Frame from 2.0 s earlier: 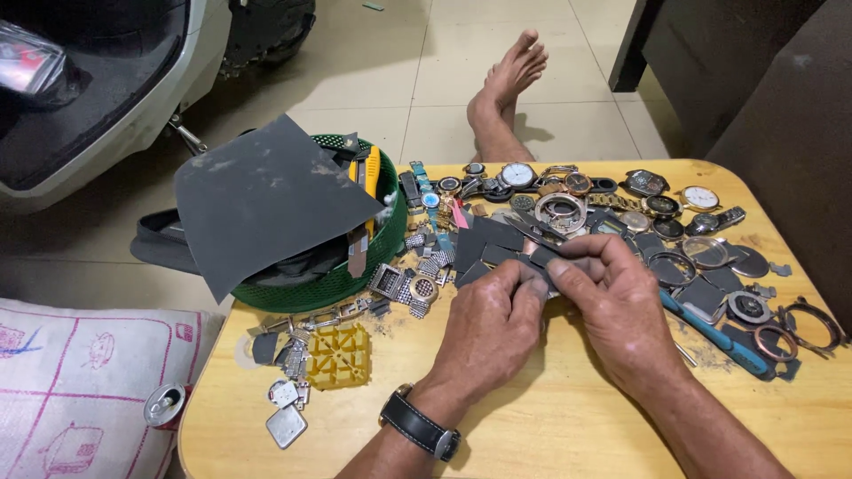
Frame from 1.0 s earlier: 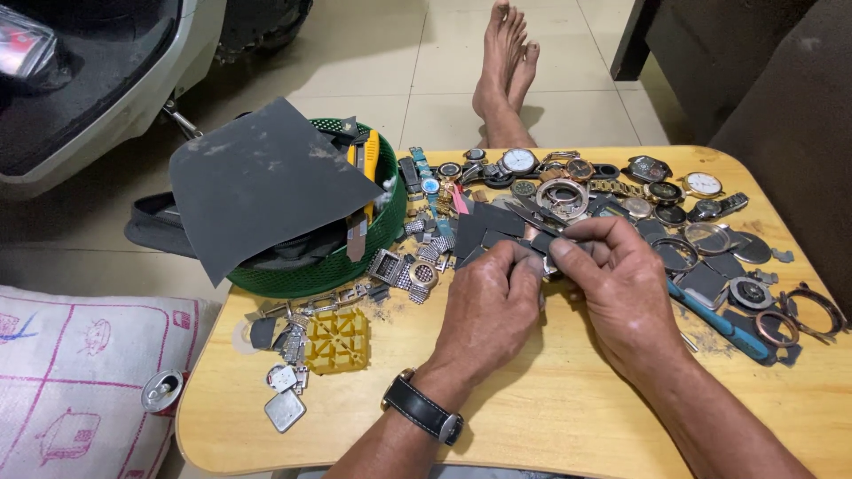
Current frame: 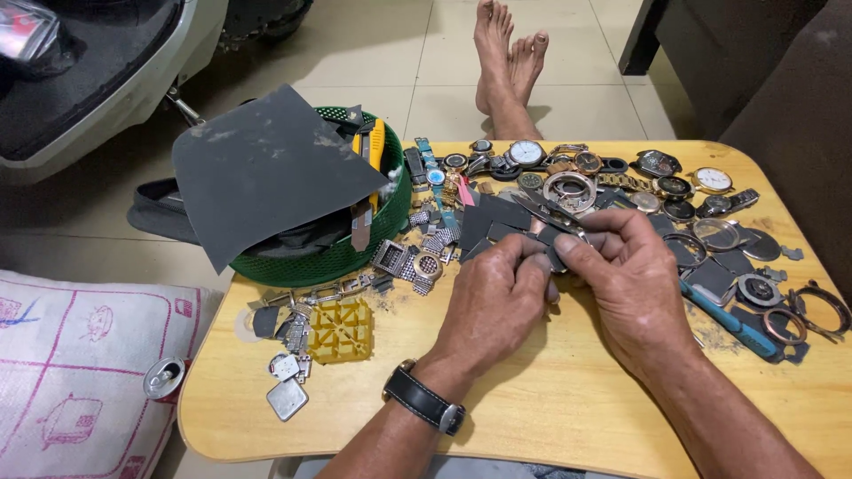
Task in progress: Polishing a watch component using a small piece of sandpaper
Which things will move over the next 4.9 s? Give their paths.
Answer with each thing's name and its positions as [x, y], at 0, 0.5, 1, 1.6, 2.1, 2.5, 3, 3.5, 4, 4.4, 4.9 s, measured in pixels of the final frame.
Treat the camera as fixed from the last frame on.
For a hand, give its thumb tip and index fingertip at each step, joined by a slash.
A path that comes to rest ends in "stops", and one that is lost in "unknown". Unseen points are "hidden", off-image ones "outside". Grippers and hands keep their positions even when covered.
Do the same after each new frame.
left hand: [543, 264]/[558, 267] [536, 261]/[548, 271] [534, 262]/[546, 267] [531, 257]/[538, 271] [532, 261]/[542, 265] [533, 259]/[545, 267] [532, 261]/[543, 267] [536, 261]/[546, 269] [534, 262]/[547, 268] [530, 260]/[543, 266] [537, 265]/[550, 271]
right hand: [561, 242]/[585, 222] [544, 248]/[564, 207] [554, 244]/[552, 226] [567, 254]/[567, 221] [559, 243]/[574, 213] [550, 245]/[571, 217] [563, 243]/[582, 215] [571, 231]/[584, 217] [568, 235]/[585, 218] [566, 243]/[587, 213] [566, 236]/[583, 219]

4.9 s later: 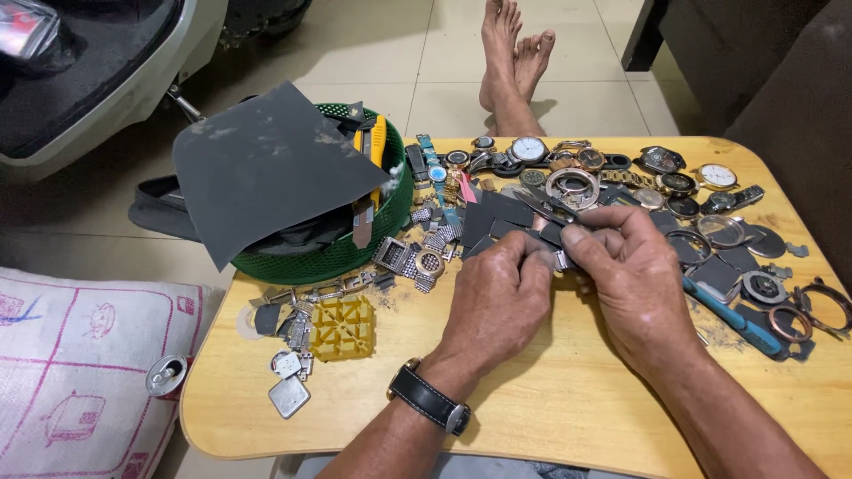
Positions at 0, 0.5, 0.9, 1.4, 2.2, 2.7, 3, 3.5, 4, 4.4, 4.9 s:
small dark sandpaper piece: [558, 239] [558, 240] [557, 240] [562, 255] [558, 257] [562, 253] [553, 262] [555, 260] [555, 245] [555, 251] [562, 255]
right hand: [569, 234]/[586, 217] [573, 233]/[590, 215] [570, 235]/[589, 215] [565, 238]/[588, 213] [561, 240]/[589, 212] [563, 235]/[586, 210] [555, 247]/[580, 218] [555, 245]/[576, 215] [557, 243]/[585, 214] [558, 245]/[583, 216] [568, 238]/[583, 220]

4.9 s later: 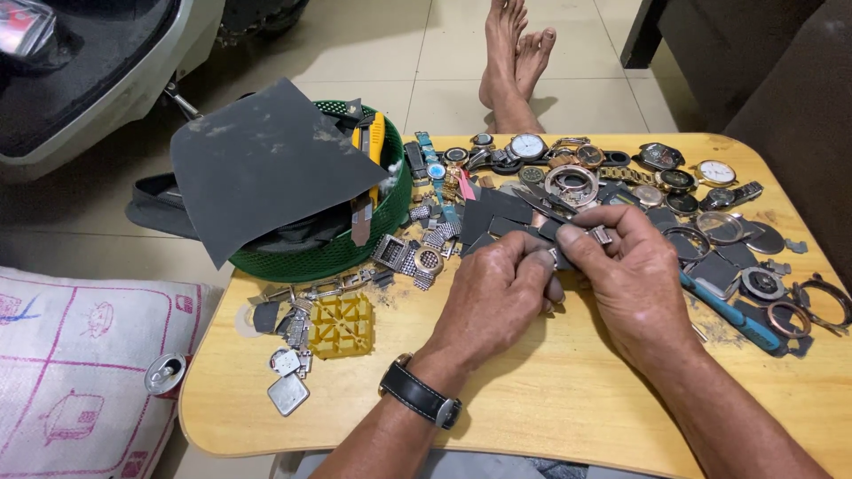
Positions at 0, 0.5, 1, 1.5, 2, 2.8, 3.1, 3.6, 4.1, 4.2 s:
silver metal watch band with clasp: [555, 257] [564, 250] [556, 259] [542, 255] [552, 261] [554, 269] [542, 265] [542, 272] stops
left hand: [544, 261]/[560, 269] [532, 257]/[551, 267] [541, 261]/[559, 268] [531, 246]/[536, 249] [545, 255]/[551, 256] [545, 259]/[548, 268] [533, 258]/[539, 257] [532, 257]/[543, 242] [533, 260]/[545, 249] [534, 262]/[547, 249]
right hand: [568, 236]/[583, 218] [558, 248]/[584, 218] [571, 236]/[588, 218] [566, 256]/[567, 227] [569, 248]/[570, 232] [565, 248]/[561, 241] [562, 261]/[560, 243] [562, 253]/[566, 236] [560, 261]/[566, 224] [563, 254]/[569, 229]

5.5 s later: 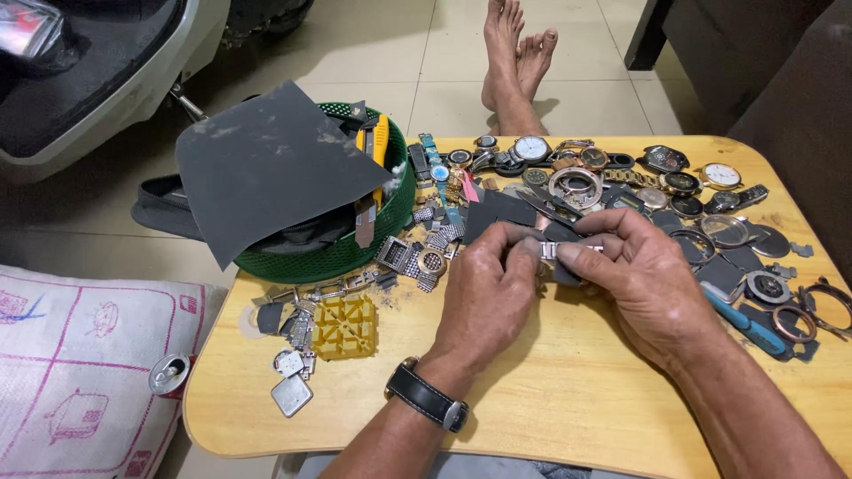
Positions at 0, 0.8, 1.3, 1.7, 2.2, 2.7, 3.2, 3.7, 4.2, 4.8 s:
silver metal watch band with clasp: [550, 251] [548, 258] [545, 259] [545, 260] [547, 261] [553, 258] [553, 264] [549, 262] [557, 269] [559, 258]
small dark sandpaper piece: [566, 269] [562, 264] [561, 275] [555, 271] [559, 257] [563, 256] [560, 249] [559, 250] [562, 250] [565, 256]
left hand: [532, 249]/[541, 248] [535, 251]/[540, 241] [533, 253]/[534, 237] [537, 255]/[540, 245] [531, 250]/[534, 239] [549, 260]/[549, 262] [545, 254]/[546, 267] [540, 249]/[541, 263] [548, 257]/[548, 270] [541, 259]/[544, 273]
right hand: [575, 254]/[579, 224] [569, 257]/[558, 240] [569, 267]/[566, 228] [565, 263]/[567, 237] [569, 255]/[576, 226] [578, 251]/[580, 216] [574, 245]/[569, 227] [571, 261]/[571, 218] stops

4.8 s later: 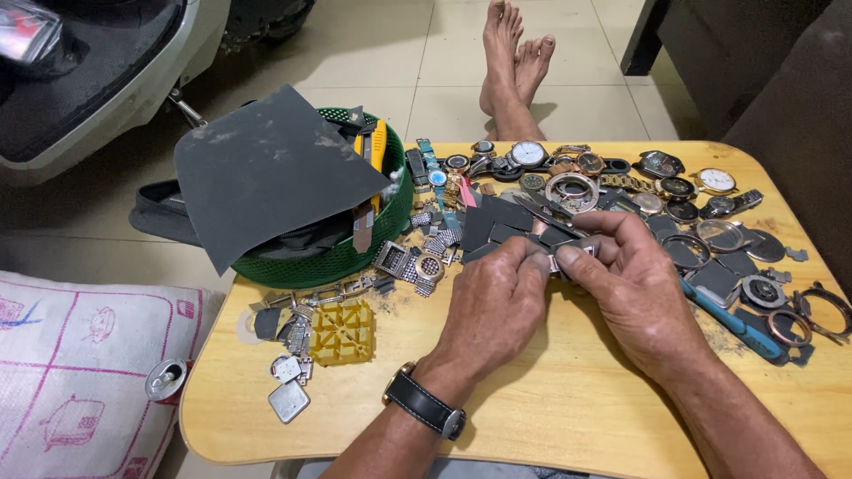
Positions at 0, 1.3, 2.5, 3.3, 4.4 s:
right hand: [570, 261]/[574, 223] [565, 253]/[570, 227] [561, 260]/[565, 241] [564, 261]/[568, 250] [567, 249]/[568, 240]

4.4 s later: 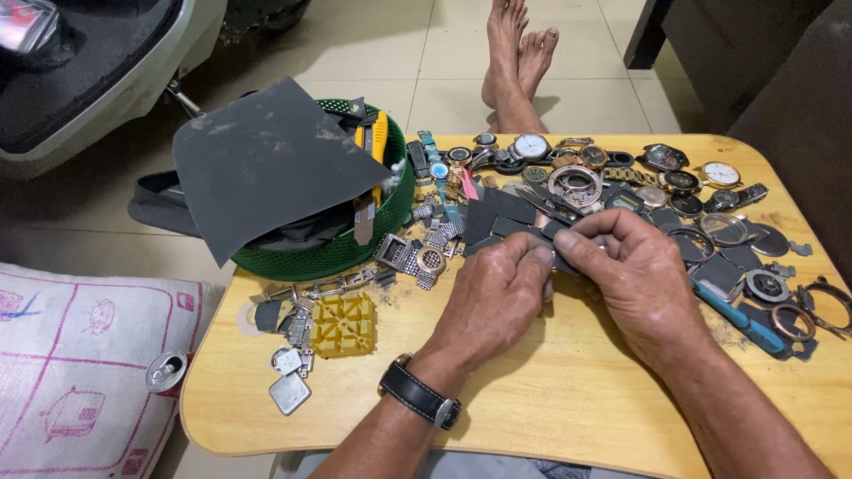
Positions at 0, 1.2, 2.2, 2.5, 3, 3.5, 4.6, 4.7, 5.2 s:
left hand: [541, 255]/[551, 277] [536, 250]/[555, 262] [537, 247]/[550, 259] [535, 245]/[548, 256] [542, 254]/[551, 266] [539, 247]/[554, 273] [546, 258]/[556, 274] [540, 254]/[551, 259] [550, 258]/[557, 269]
right hand: [568, 244]/[569, 236] [577, 247]/[581, 239] [562, 255]/[548, 235] [570, 248]/[565, 241] [573, 256]/[574, 237] [572, 244]/[574, 221] [571, 244]/[572, 233] [563, 256]/[561, 233] [581, 244]/[583, 221]

